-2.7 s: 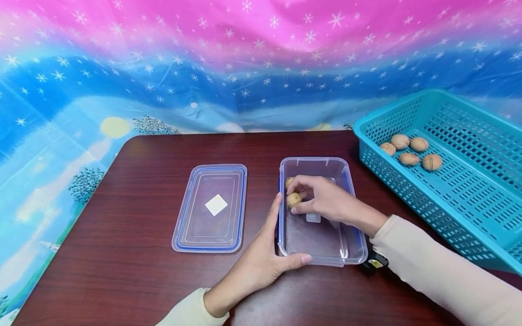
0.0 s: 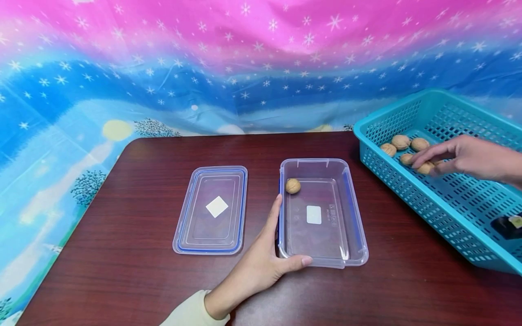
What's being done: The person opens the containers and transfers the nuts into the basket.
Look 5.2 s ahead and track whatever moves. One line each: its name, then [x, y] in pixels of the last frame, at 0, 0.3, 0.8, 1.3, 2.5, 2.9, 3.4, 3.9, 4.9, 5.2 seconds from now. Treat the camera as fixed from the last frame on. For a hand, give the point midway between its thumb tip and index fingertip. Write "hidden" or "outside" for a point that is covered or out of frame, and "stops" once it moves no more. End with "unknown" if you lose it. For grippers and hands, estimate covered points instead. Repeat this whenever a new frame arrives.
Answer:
light brown walnut: [425, 168] [423, 173] [413, 173] stops
right hand: [425, 169] [425, 176] [427, 175] [430, 156] [326, 174] [313, 178] [307, 183] [303, 186] [298, 192] [300, 193]

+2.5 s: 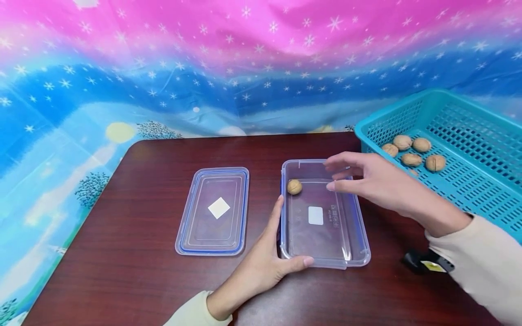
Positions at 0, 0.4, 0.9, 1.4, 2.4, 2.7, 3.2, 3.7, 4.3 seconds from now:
light brown walnut: [294, 187] [294, 187] [294, 187] [294, 187] [296, 193] [299, 191] [301, 193] [309, 192] [348, 175]
right hand: [327, 174] [314, 178] [308, 183] [305, 187] [300, 193] [301, 193] [301, 193] [308, 191] [352, 171]

